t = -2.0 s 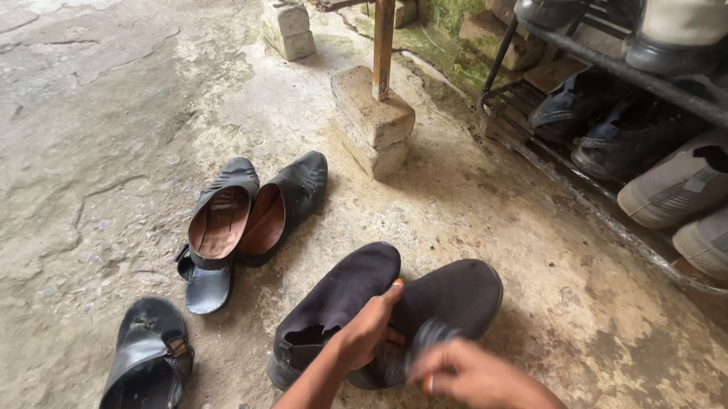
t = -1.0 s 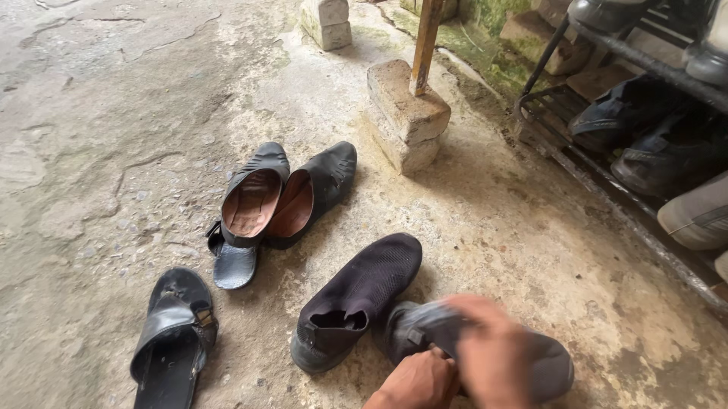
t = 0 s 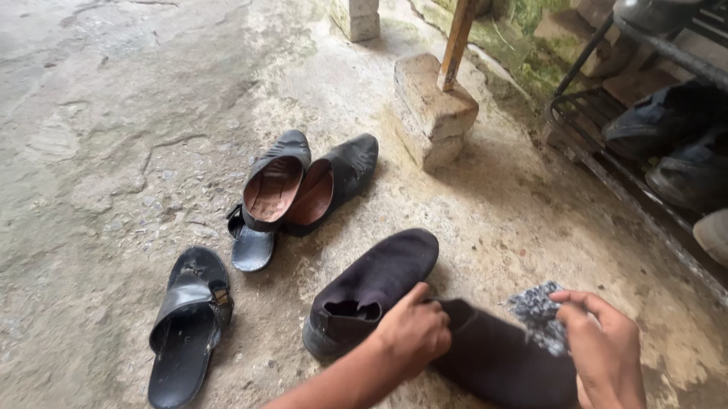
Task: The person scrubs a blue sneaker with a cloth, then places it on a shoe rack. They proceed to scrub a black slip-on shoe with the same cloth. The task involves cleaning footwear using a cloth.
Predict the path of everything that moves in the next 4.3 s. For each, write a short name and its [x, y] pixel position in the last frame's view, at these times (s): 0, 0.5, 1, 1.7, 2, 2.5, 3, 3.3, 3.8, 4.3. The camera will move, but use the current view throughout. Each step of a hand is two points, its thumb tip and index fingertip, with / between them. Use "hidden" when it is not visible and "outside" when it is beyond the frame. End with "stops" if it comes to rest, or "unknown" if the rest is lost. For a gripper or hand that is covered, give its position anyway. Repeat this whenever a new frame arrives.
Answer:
black slip-on shoe: [489, 354] [461, 306] [462, 307] [462, 299] [460, 308] [486, 348] [495, 393] [493, 397] [506, 395] [498, 406]
grey speckled cloth: [540, 316] [525, 299] [490, 335] [415, 397] [500, 297] [527, 314] [556, 368] [532, 380] [492, 398] [556, 361]
left hand: [430, 349]/[434, 345] [442, 320]/[441, 312] [433, 312]/[432, 315] [432, 310]/[430, 312] [433, 315]/[431, 315] [433, 354]/[447, 356] [472, 379]/[448, 365] [473, 382]/[461, 379] [468, 364]/[468, 357] [473, 391]/[452, 368]
right hand: [562, 310]/[551, 298] [522, 319]/[528, 291] [492, 358]/[479, 330] [454, 404]/[415, 371] [521, 318]/[498, 283] [542, 341]/[526, 306] [563, 388]/[557, 354] outside/[524, 372] outside/[490, 380] [555, 374]/[558, 343]

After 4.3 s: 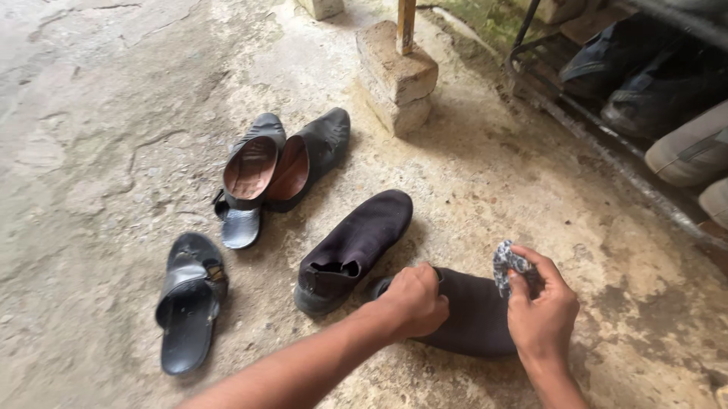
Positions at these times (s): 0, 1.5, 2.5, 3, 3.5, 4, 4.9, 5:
grey speckled cloth: [511, 266] [449, 286] [460, 280] [462, 281] [430, 291] [429, 288] [504, 271] [507, 281]
left hand: [441, 301]/[425, 287] [442, 283]/[449, 281] [427, 239]/[434, 272] [420, 235]/[440, 276] [418, 236]/[440, 278] [421, 233]/[444, 275] [418, 233]/[432, 271] [418, 234]/[432, 271]
right hand: [510, 276]/[511, 250] [456, 297]/[452, 270] [464, 288]/[460, 263] [467, 297]/[465, 271] [442, 309]/[437, 283] [440, 309]/[433, 279] [506, 287]/[508, 259] [504, 296]/[506, 269]

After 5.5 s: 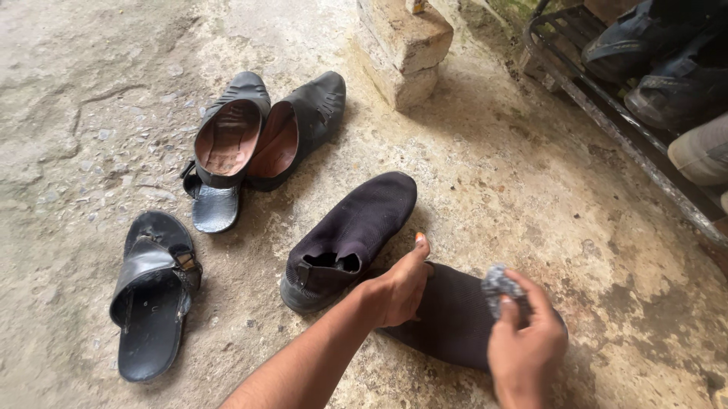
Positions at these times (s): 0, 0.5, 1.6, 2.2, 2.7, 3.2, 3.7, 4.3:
black slip-on shoe: [457, 317] [453, 317] [444, 306] [439, 312] [442, 313] [433, 311] [444, 312] [448, 307]
grey speckled cloth: [500, 289] [509, 271] [484, 275] [436, 284] [448, 314] [448, 308] [509, 273] [526, 305]
left hand: [421, 239]/[429, 274] [410, 238]/[422, 274] [424, 281]/[422, 288] [424, 311]/[428, 289] [426, 297]/[424, 286] [424, 290]/[419, 280] [435, 290]/[427, 312] [429, 283]/[417, 303]
right hand: [505, 306]/[508, 275] [514, 294]/[511, 266] [480, 285]/[480, 258] [451, 302]/[442, 276] [459, 335]/[459, 307] [459, 335]/[452, 311] [514, 292]/[515, 267] [542, 321]/[523, 298]

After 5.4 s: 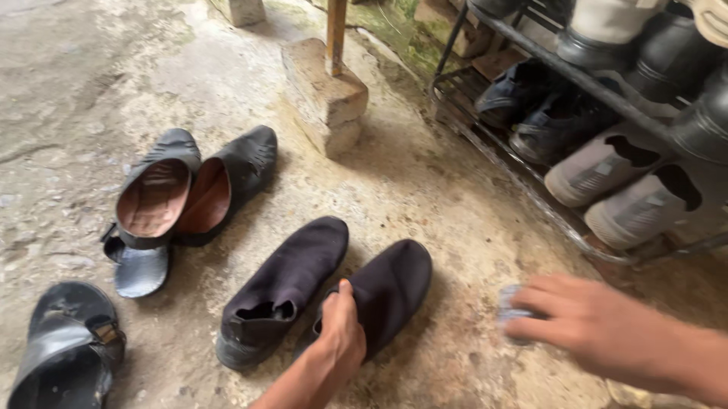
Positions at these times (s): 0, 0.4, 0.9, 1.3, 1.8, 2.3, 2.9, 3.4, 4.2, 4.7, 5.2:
black slip-on shoe: [378, 301] [386, 299] [376, 300] [377, 280] [355, 270] [360, 278] [367, 279] [368, 290] [369, 281] [369, 284] [368, 294]
grey speckled cloth: [513, 311] [542, 329] [422, 283] [420, 255] [371, 301] [374, 333] [364, 312] [388, 226] [363, 311] [372, 303] [372, 291]
left hand: [343, 282]/[357, 289] [386, 331]/[350, 303] [358, 366]/[344, 313] [394, 335]/[359, 329] [357, 311]/[352, 312] [356, 311]/[343, 308] [380, 324]/[367, 316] [376, 317]/[353, 310] [346, 317]/[348, 284] [342, 322]/[348, 289] [344, 323]/[349, 292]
right hand: [543, 332]/[507, 329] [568, 366]/[535, 352] [449, 291]/[423, 278] [438, 263]/[423, 252] [392, 317]/[370, 321] [390, 335]/[376, 351] [392, 306]/[369, 320] [399, 233]/[384, 226] [397, 305]/[362, 305] [388, 307]/[371, 309] [402, 291]/[371, 296]

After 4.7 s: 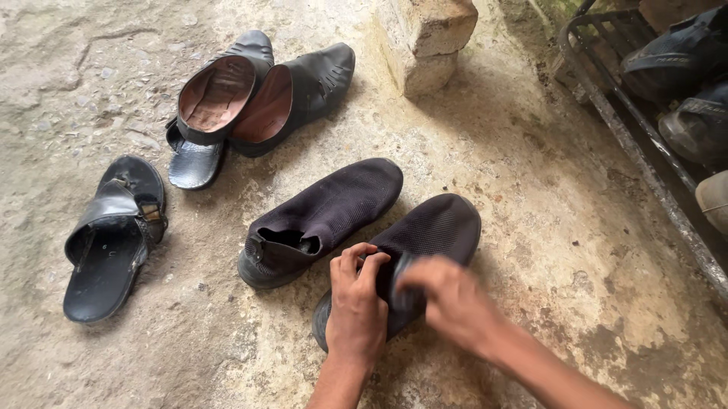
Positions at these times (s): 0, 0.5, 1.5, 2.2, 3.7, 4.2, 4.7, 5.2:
black slip-on shoe: [407, 259] [403, 270] [435, 295] [420, 281] [449, 279] stops
grey speckled cloth: [404, 282] [408, 268] [456, 260] [418, 258] [506, 282] [492, 320] [473, 309] [472, 304]
left hand: [364, 289]/[381, 257] [366, 291]/[382, 261] [393, 308]/[414, 291] [419, 288]/[418, 281] [430, 264]/[426, 259] [442, 285]/[435, 261] stops
right hand: [421, 292]/[401, 288] [443, 280]/[405, 273] [477, 271]/[454, 253] [438, 297]/[417, 280] [533, 317]/[496, 298] [529, 322]/[506, 301] [512, 333]/[472, 312] [489, 334]/[460, 293]

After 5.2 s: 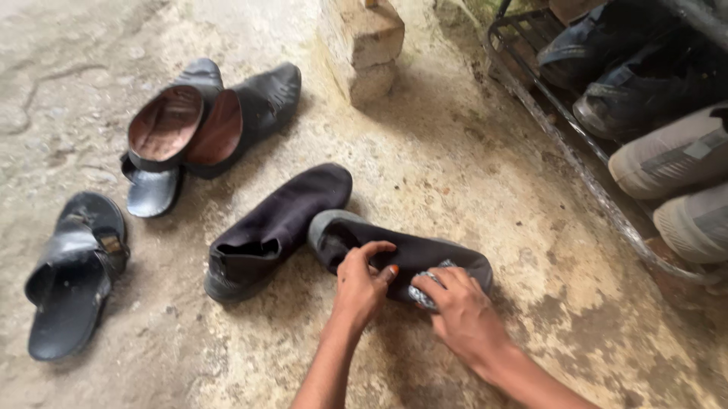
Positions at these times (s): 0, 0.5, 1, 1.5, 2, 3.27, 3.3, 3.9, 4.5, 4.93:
black slip-on shoe: [403, 261] [401, 264] [404, 266] [405, 263] [405, 264] [362, 304] [355, 313] [355, 308] [344, 304] [350, 311]
grey speckled cloth: [428, 285] [438, 289] [462, 296] [455, 312] [424, 325] [477, 263] [476, 268] [461, 264] [462, 259] [454, 246]
left hand: [395, 269]/[392, 249] [388, 267]/[391, 250] [387, 270]/[391, 251] [386, 268]/[391, 249] [385, 267]/[391, 247] [382, 282]/[396, 262] [380, 292]/[394, 264] [384, 322]/[385, 291] [384, 320]/[380, 299] [366, 294]/[362, 290]
right hand: [446, 310]/[416, 276] [454, 295]/[431, 293] [480, 312]/[440, 295] [471, 330]/[437, 326] [458, 331]/[412, 328] [485, 257]/[466, 232] [480, 259]/[461, 236] [465, 259]/[448, 239] [466, 255]/[447, 236] [459, 262]/[450, 232]

